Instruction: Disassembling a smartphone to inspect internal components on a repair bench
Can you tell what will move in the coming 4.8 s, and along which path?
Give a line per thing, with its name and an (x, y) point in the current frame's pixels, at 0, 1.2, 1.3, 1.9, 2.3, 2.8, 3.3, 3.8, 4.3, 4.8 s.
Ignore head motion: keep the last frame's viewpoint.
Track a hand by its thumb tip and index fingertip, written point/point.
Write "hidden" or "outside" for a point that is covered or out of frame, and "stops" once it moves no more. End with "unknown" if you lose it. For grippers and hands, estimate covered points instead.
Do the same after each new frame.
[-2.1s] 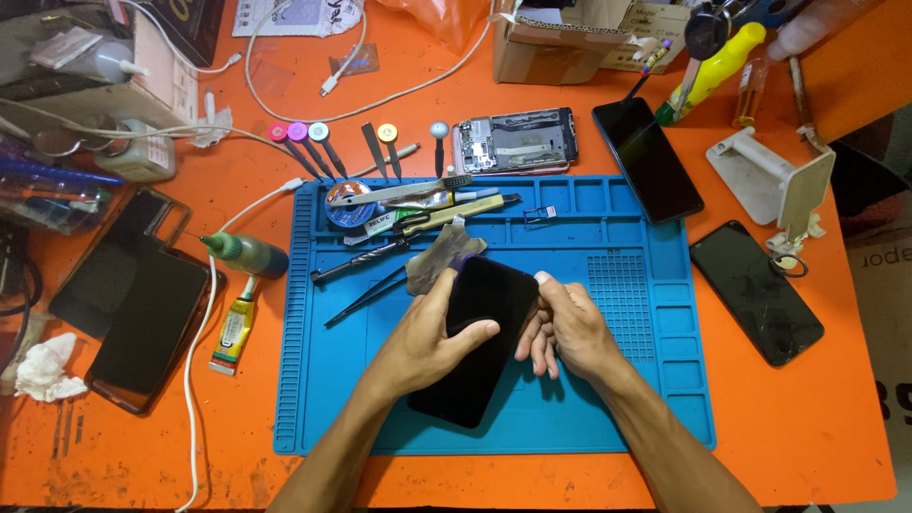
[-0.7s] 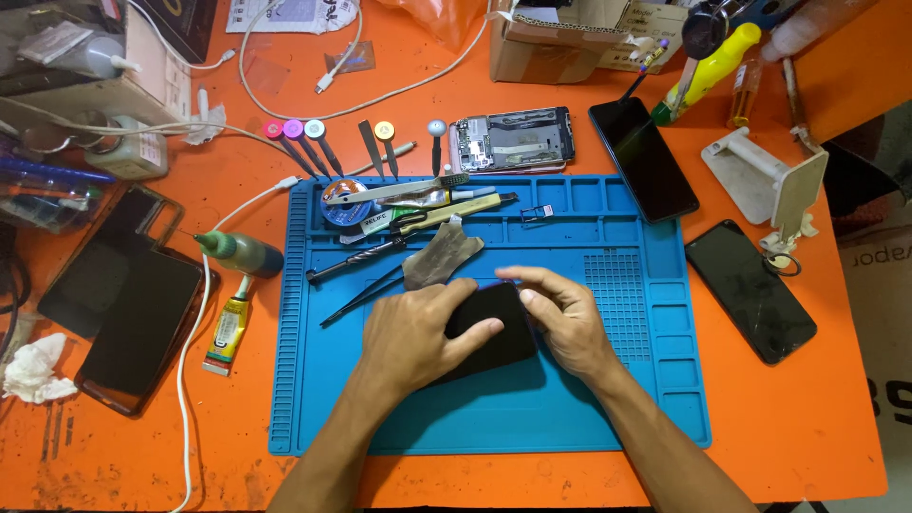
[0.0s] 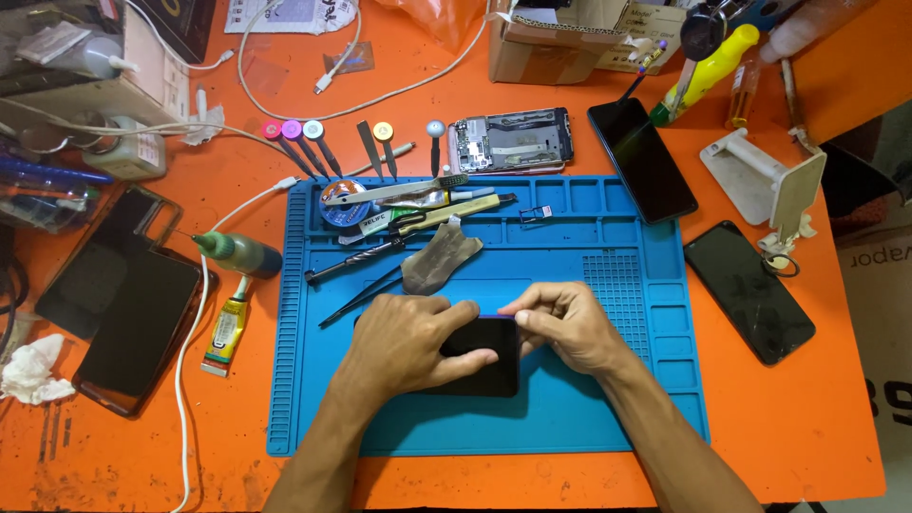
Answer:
purple Redmi smartphone: (449, 355) (488, 292) (489, 275) (484, 269) (489, 274) (499, 283) (506, 288) (514, 288) (519, 296) (522, 308)
left hand: (491, 351)/(473, 316) (472, 282)/(444, 222) (469, 283)/(431, 220) (527, 345)/(454, 226) (531, 346)/(463, 225) (528, 358)/(480, 233) (526, 361)/(498, 239) (506, 367)/(509, 271) (498, 372)/(506, 302) (497, 388)/(510, 308)
right hand: (515, 314)/(504, 310) (533, 314)/(508, 269) (539, 312)/(517, 260) (520, 322)/(510, 269) (529, 323)/(519, 270) (538, 305)/(533, 270) (550, 294)/(540, 274) (558, 272)/(546, 311) (582, 268)/(568, 236) (586, 257)/(567, 251)

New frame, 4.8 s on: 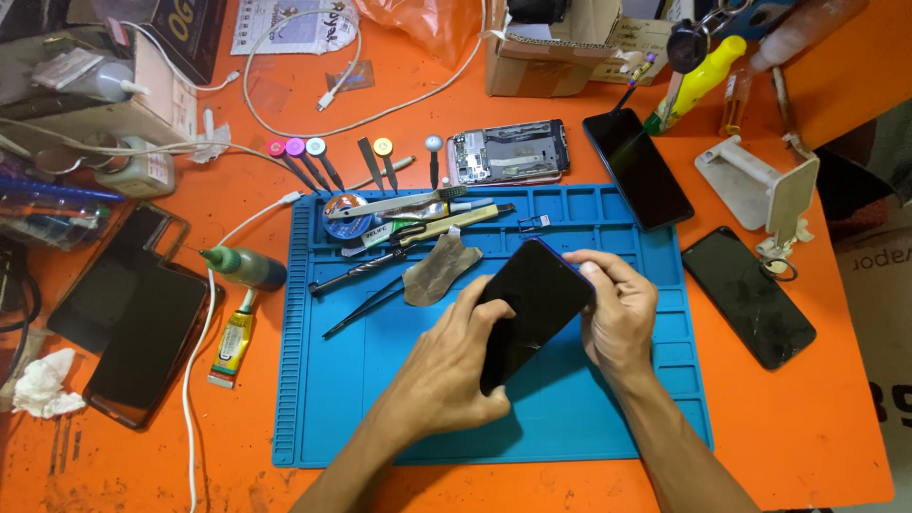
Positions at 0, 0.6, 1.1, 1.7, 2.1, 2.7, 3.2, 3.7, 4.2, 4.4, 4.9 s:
purple Redmi smartphone: (523, 315) (510, 304) (504, 305) (496, 307) (493, 312) (496, 311) (473, 281) (484, 284) stops
left hand: (499, 394)/(510, 314) (498, 381)/(502, 286) (487, 382)/(499, 301) (474, 387)/(482, 313) (468, 391)/(481, 318) (472, 386)/(487, 306) (496, 346)/(452, 243) (504, 350)/(461, 243) stops
right hand: (585, 263)/(567, 258) (577, 269)/(562, 248) (569, 270)/(555, 252) (560, 276)/(549, 267) (557, 280)/(550, 276) (560, 269)/(546, 267) (487, 381)/(492, 286) (498, 377)/(495, 291) (502, 377)/(494, 289) (506, 377)/(495, 290) (509, 377)/(496, 289)

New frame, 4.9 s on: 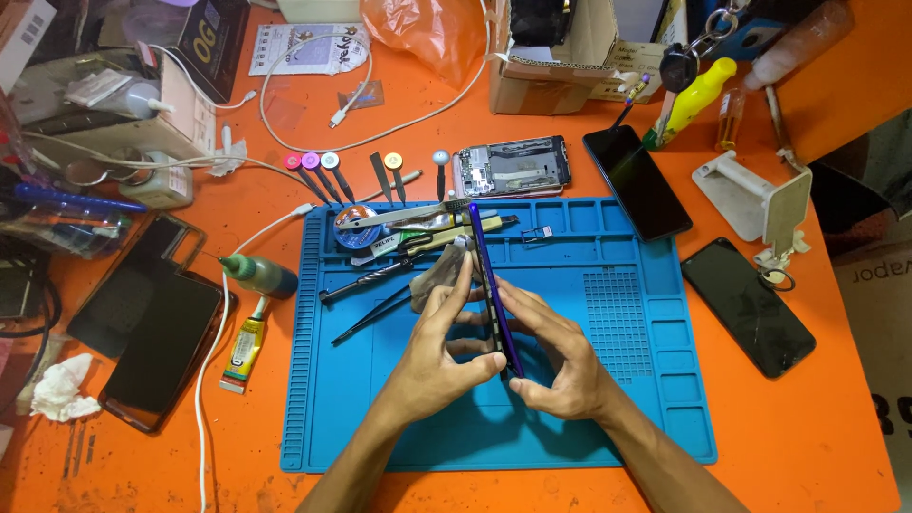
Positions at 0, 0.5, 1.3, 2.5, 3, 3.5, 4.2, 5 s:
purple Redmi smartphone: (492, 291) (488, 288) (484, 286) (486, 288) (489, 291) (481, 287) (495, 303) (510, 309)
left hand: (503, 355)/(467, 253) (502, 355)/(468, 254) (499, 348)/(463, 257) (503, 342)/(466, 252) (504, 344)/(464, 250) (497, 339)/(469, 256) (443, 283)/(495, 297) (491, 308)/(475, 343)
right hand: (512, 380)/(499, 294) (502, 379)/(495, 292) (507, 362)/(490, 291) (508, 354)/(502, 293) (502, 353)/(502, 294) (498, 362)/(491, 297) (538, 337)/(516, 274) (536, 347)/(526, 269)

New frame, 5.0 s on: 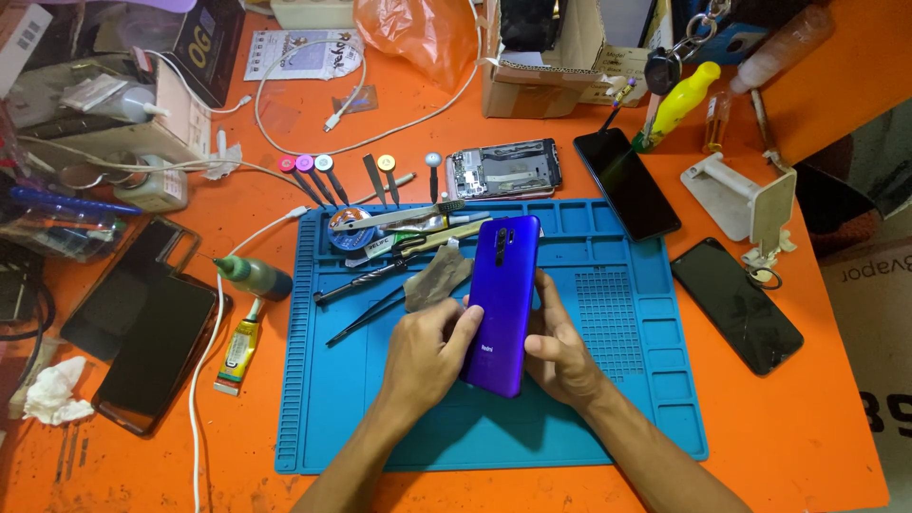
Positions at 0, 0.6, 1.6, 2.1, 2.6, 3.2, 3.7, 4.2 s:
purple Redmi smartphone: (500, 306) (486, 306) (483, 305) (481, 309) (478, 315) (475, 317) (475, 319) (488, 314)
left hand: (482, 306)/(467, 341) (477, 331)/(479, 279) (461, 317)/(469, 292) (450, 303)/(452, 273) (440, 300)/(416, 246) (427, 296)/(428, 269) (416, 290)/(425, 279) (425, 289)/(425, 289)
right hand: (525, 343)/(516, 267) (483, 355)/(499, 270) (477, 367)/(486, 284) (476, 369)/(480, 288) (479, 378)/(477, 298) (482, 383)/(473, 302) (488, 383)/(473, 304) (508, 376)/(483, 300)

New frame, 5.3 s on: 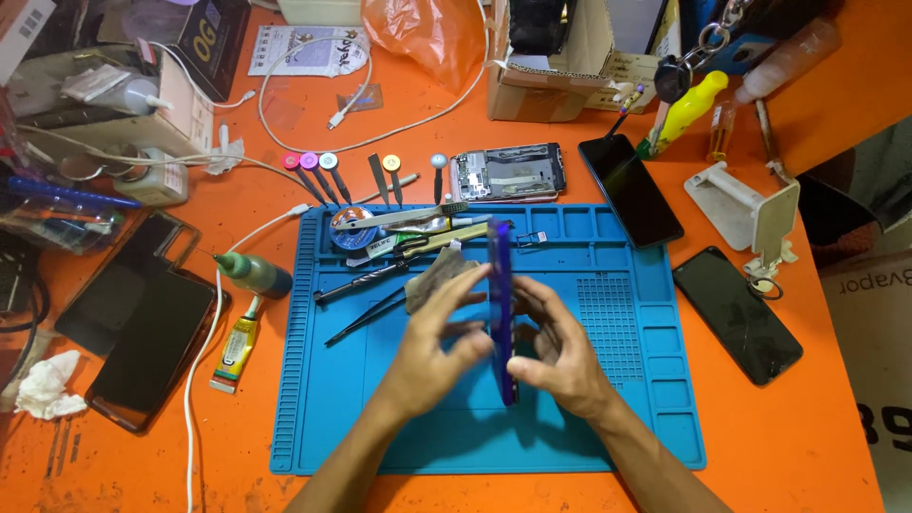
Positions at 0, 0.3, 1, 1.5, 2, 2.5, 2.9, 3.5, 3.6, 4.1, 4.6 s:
purple Redmi smartphone: (503, 312) (505, 293) (498, 302) (510, 298) (489, 311) (482, 305) (490, 301) (492, 296) (494, 299) (496, 306) (493, 308)
left hand: (491, 335)/(490, 266) (520, 377)/(501, 272) (517, 382)/(502, 276) (456, 305)/(470, 275) (459, 303)/(501, 285) (489, 327)/(461, 257) (500, 347)/(463, 257) (487, 350)/(472, 265) (488, 354)/(474, 273) (494, 363)/(480, 292) (486, 365)/(480, 290)
right hand: (508, 361)/(507, 279) (513, 343)/(516, 267) (514, 351)/(514, 264) (538, 325)/(526, 265) (490, 346)/(512, 262) (485, 385)/(486, 289) (503, 386)/(493, 302) (552, 308)/(566, 248) (566, 294)/(563, 253) (550, 294)/(546, 261) (558, 289)/(548, 271)

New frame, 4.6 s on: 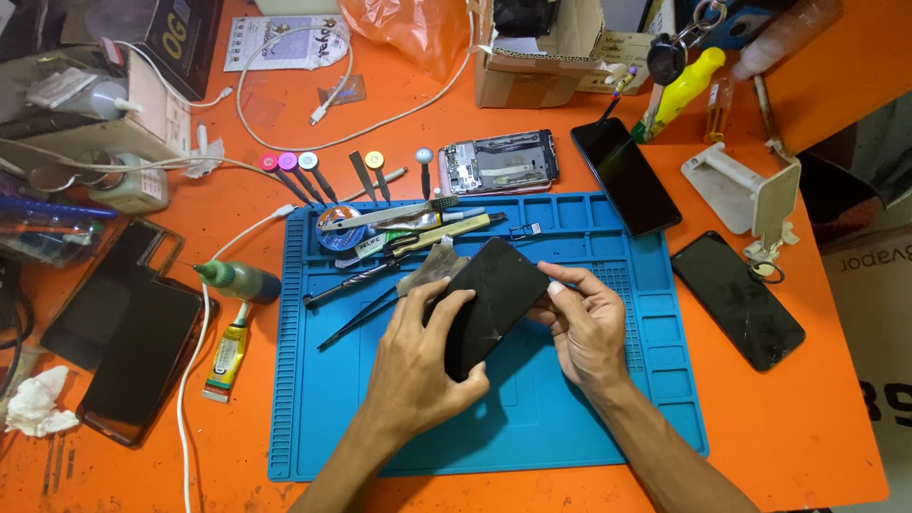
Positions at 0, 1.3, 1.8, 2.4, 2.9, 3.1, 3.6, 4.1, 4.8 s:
purple Redmi smartphone: (486, 308) (471, 318) (475, 329) (484, 307) (495, 307) (483, 306) (482, 324) (478, 341) (492, 303)
left hand: (480, 368)/(471, 291) (454, 378)/(453, 317) (451, 390)/(459, 326) (472, 373)/(460, 301) (492, 371)/(473, 303) (469, 365)/(464, 297) (458, 382)/(474, 321) (448, 388)/(478, 341) (492, 369)/(466, 304)
right hand: (552, 285)/(541, 267) (538, 304)/(560, 286) (542, 316)/(562, 289) (554, 283)/(534, 262) (564, 287)/(547, 256) (553, 292)/(537, 263) (544, 298)/(555, 276) (542, 295)/(540, 310) (527, 313)/(504, 280)

